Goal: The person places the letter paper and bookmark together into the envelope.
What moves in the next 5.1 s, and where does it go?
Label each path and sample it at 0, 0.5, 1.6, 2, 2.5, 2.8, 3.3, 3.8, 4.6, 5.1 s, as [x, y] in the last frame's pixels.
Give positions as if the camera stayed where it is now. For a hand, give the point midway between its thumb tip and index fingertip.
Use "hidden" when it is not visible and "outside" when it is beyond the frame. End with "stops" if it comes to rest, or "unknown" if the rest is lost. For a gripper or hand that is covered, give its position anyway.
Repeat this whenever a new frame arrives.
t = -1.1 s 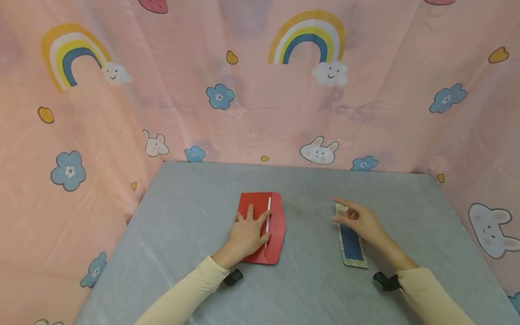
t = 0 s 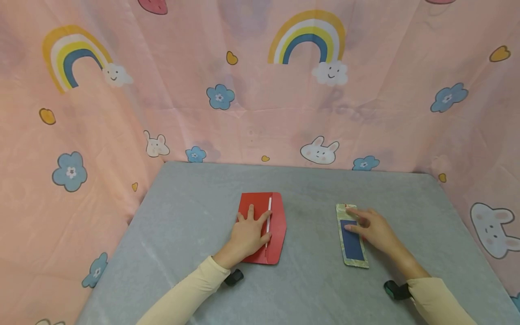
blue bookmark with pale green border: [352, 236] [352, 236] [351, 236] [351, 235] [352, 236] [350, 233] [339, 228] [322, 223] [302, 223] [293, 223]
right hand: [351, 217] [351, 222] [352, 217] [352, 219] [352, 220] [350, 217] [340, 212] [323, 208] [306, 209] [299, 210]

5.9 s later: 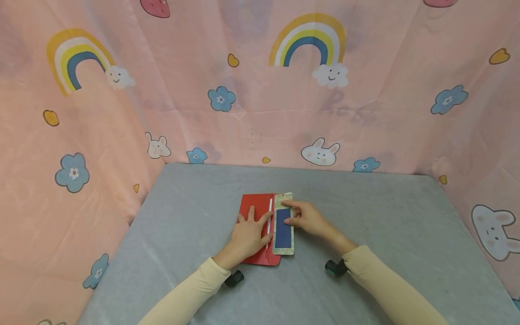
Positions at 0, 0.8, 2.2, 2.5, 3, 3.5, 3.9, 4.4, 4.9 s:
right hand: [290, 211] [286, 213] [280, 213] [279, 214] [279, 215] [288, 204] [291, 205] [291, 211] [289, 213]

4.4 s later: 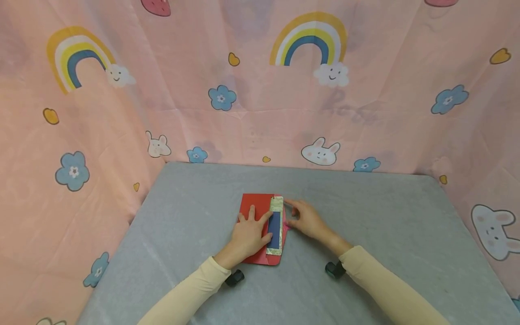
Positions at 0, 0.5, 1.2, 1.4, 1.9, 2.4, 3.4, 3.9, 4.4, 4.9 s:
right hand: [291, 210] [289, 212] [287, 213] [286, 212] [284, 212] [282, 212] stops

